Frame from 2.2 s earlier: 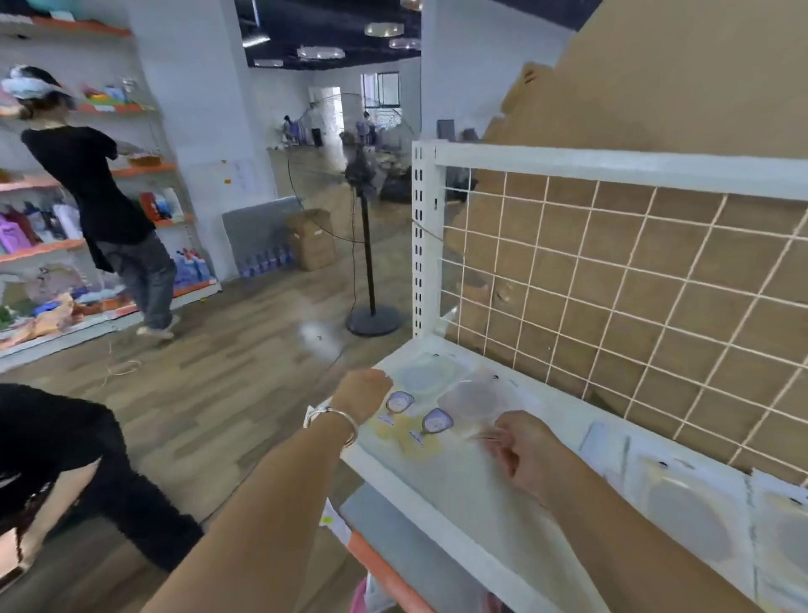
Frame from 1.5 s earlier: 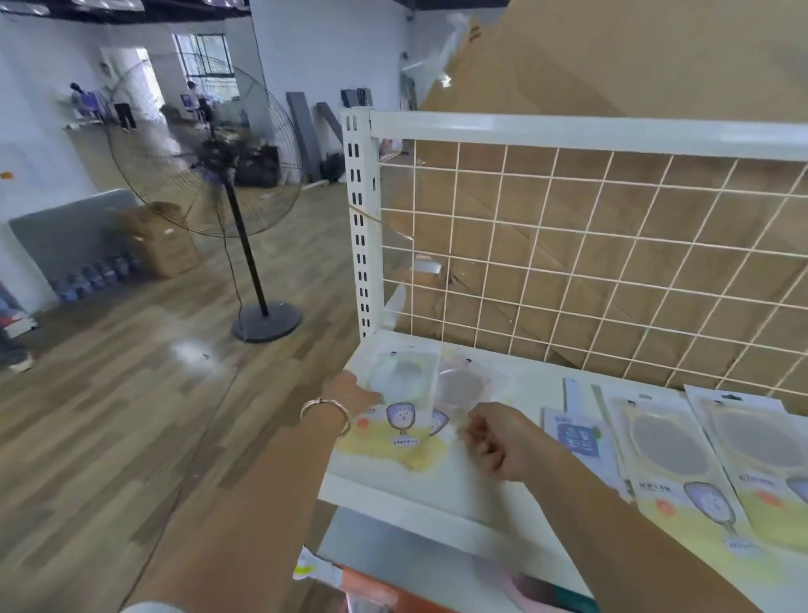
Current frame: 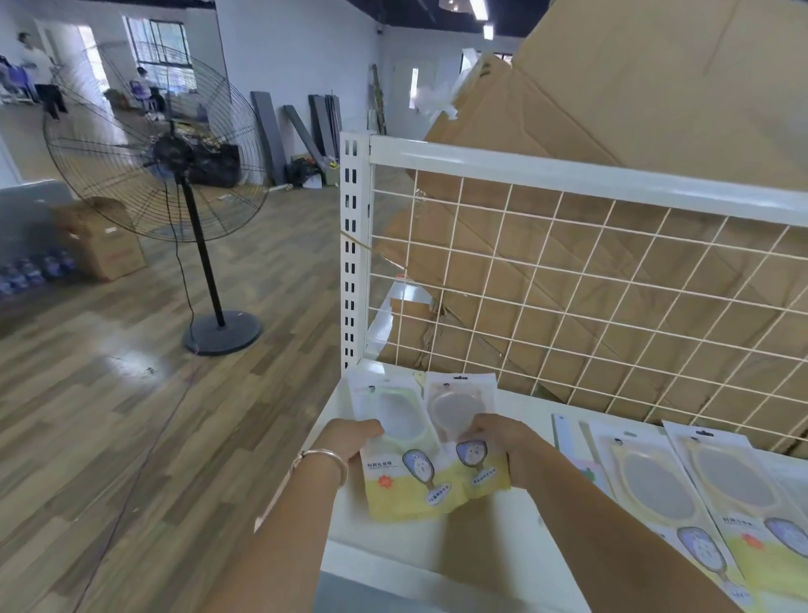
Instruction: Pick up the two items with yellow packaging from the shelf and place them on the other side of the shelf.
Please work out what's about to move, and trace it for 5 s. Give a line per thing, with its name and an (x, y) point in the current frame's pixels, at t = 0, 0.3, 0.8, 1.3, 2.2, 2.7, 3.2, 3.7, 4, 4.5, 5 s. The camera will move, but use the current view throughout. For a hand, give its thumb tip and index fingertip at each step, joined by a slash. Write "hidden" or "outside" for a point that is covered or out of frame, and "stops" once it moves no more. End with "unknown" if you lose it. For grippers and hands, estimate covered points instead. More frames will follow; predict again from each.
green hand mirror in yellow-white pack: (399, 442) (404, 448) (452, 429) outside outside outside outside outside outside outside outside
pink hand mirror in yellow-white pack: (465, 432) (467, 433) (561, 416) outside outside outside outside outside outside outside hidden
left hand: (386, 427)/(379, 440) (383, 434)/(373, 442) (438, 427)/(437, 442) outside outside outside outside outside outside outside outside
right hand: (463, 426)/(463, 437) (461, 421)/(470, 431) (572, 419)/(572, 429) outside outside outside outside outside outside outside outside

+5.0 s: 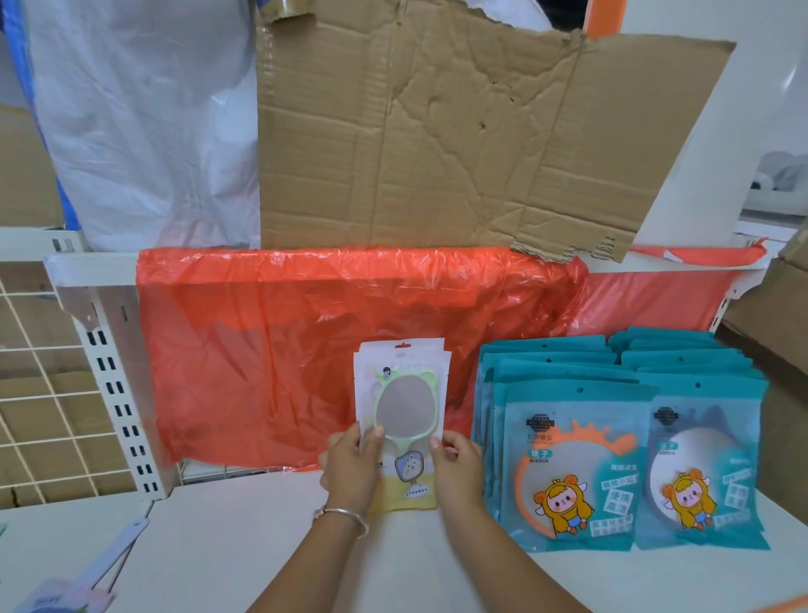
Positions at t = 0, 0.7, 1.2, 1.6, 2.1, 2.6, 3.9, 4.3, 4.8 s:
green hand mirror in yellow-white pack: (404, 430) (399, 429) (406, 423) (402, 426) (384, 426) stops
left hand: (383, 422)/(382, 440) (357, 435)/(360, 423) (361, 427)/(361, 406) (348, 433)/(338, 415) (311, 473)/(293, 467) outside outside outside outside
right hand: (435, 439)/(432, 439) (432, 439)/(432, 437) (430, 446)/(420, 423) (431, 469)/(448, 449) (395, 504)/(385, 501) outside outside outside outside

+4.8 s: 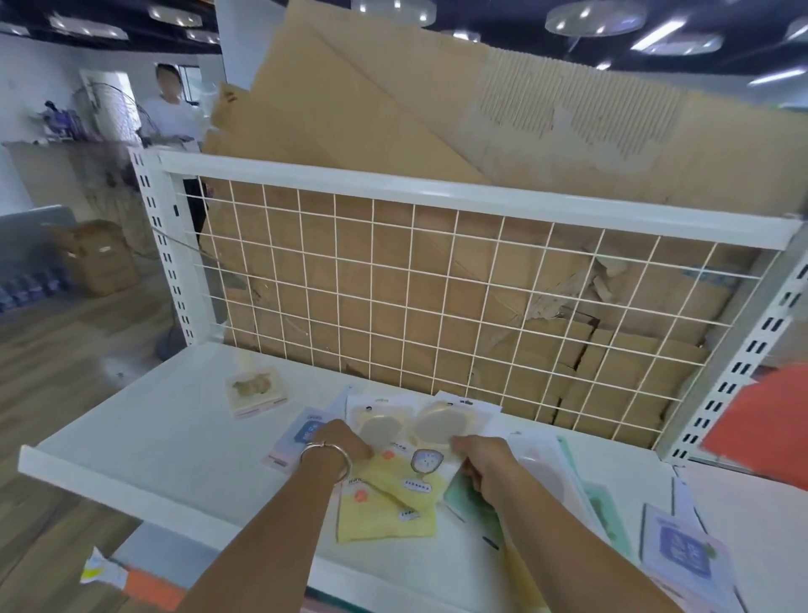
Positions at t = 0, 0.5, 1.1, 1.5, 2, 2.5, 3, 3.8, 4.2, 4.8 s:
yellow hand mirror in yellow-white pack: (379, 470) (377, 457) (378, 470) (378, 471) (379, 453) (561, 440) outside outside outside outside
yellow hand mirror in yellow-white pack: (429, 449) (423, 455) (424, 471) (419, 473) (420, 457) (713, 488) outside outside outside outside
left hand: (374, 448)/(347, 443) (368, 446)/(350, 444) (386, 441)/(358, 439) (374, 433)/(375, 440) (395, 420)/(385, 430) (556, 406)/(557, 411) outside outside outside outside
right hand: (452, 442)/(456, 451) (445, 446)/(450, 449) (443, 455)/(447, 456) (439, 458)/(441, 457) (443, 438)/(442, 438) (756, 488)/(786, 515) outside outside outside outside

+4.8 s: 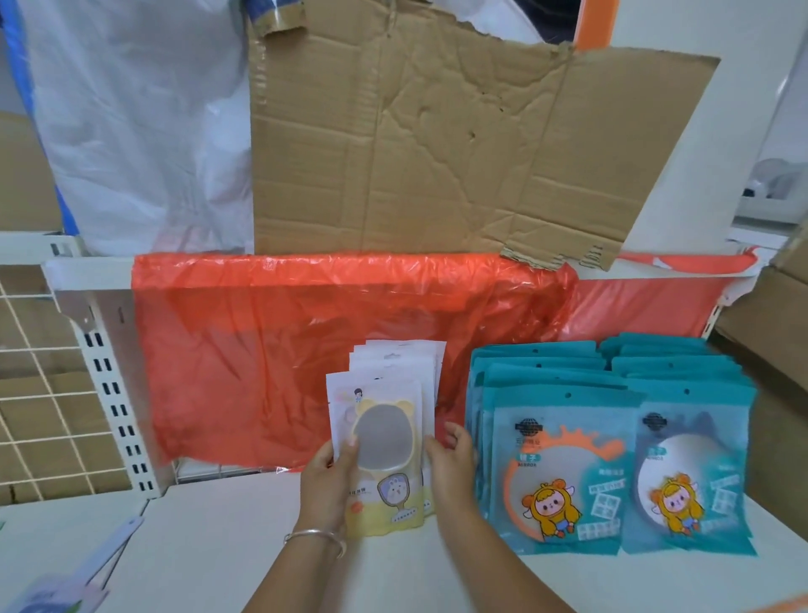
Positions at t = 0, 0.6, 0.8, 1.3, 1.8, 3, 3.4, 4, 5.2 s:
yellow hand mirror in yellow-white pack: (379, 452) (393, 445) (393, 443) (398, 423) (402, 425) (371, 444) stops
left hand: (358, 432)/(366, 442) (366, 414)/(344, 412) (368, 420)/(355, 413) (363, 408)/(359, 389) (365, 414)/(340, 401) outside outside outside outside
right hand: (424, 436)/(439, 420) (409, 453)/(428, 430) (390, 468)/(437, 430) (385, 468)/(426, 414) (372, 472)/(439, 422) outside outside outside outside

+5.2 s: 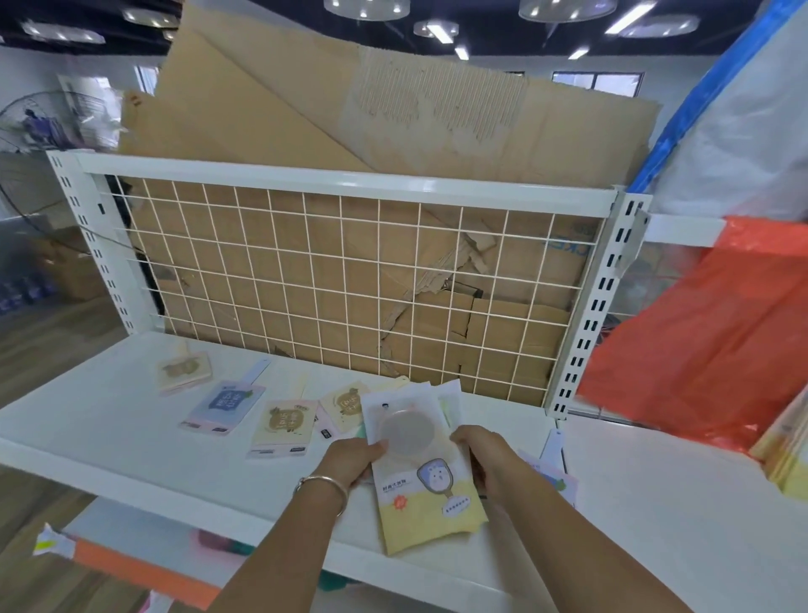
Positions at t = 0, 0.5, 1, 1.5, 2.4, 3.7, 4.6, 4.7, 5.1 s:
pink hand mirror in yellow-white pack: (419, 465) (376, 487) (454, 425) (782, 474) outside outside outside outside outside
green hand mirror in yellow-white pack: (454, 423) (446, 475) (590, 453) outside outside hidden hidden hidden hidden
left hand: (385, 443)/(372, 460) (343, 461)/(337, 475) (422, 408)/(423, 420) (733, 452)/(739, 479) (807, 421)/outside outside/(807, 412) outside outside outside
right hand: (449, 440)/(448, 448) (451, 455)/(456, 464) (623, 446)/(613, 469) outside outside outside outside outside outside

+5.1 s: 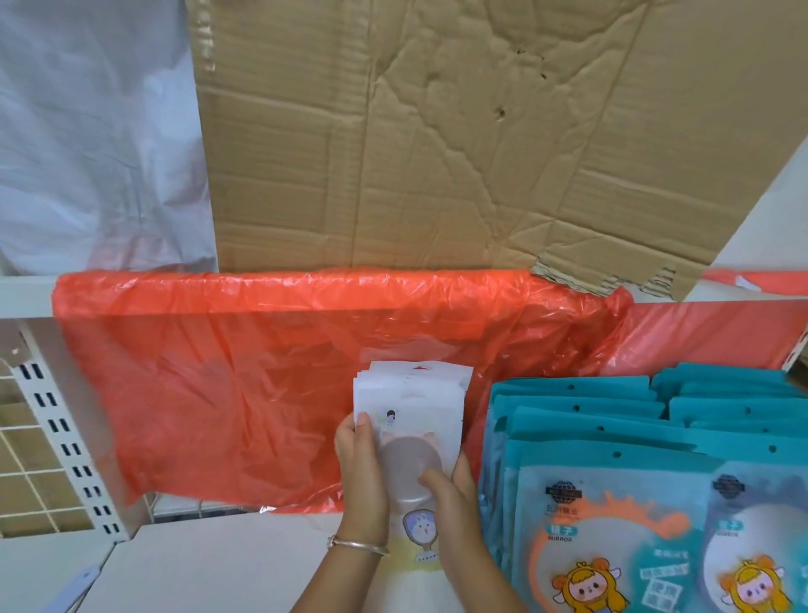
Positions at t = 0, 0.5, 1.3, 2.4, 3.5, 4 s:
pink hand mirror in yellow-white pack: (408, 475) (409, 486) (409, 478) (410, 473) (420, 453) (420, 453)
left hand: (366, 414)/(372, 408) (338, 400)/(364, 404) (347, 397)/(366, 377) (349, 430)/(357, 420) outside/(138, 595) outside
right hand: (417, 482)/(433, 429) (415, 471)/(442, 422) (431, 460)/(449, 424) (437, 434)/(443, 412) (372, 587)/(405, 521) outside

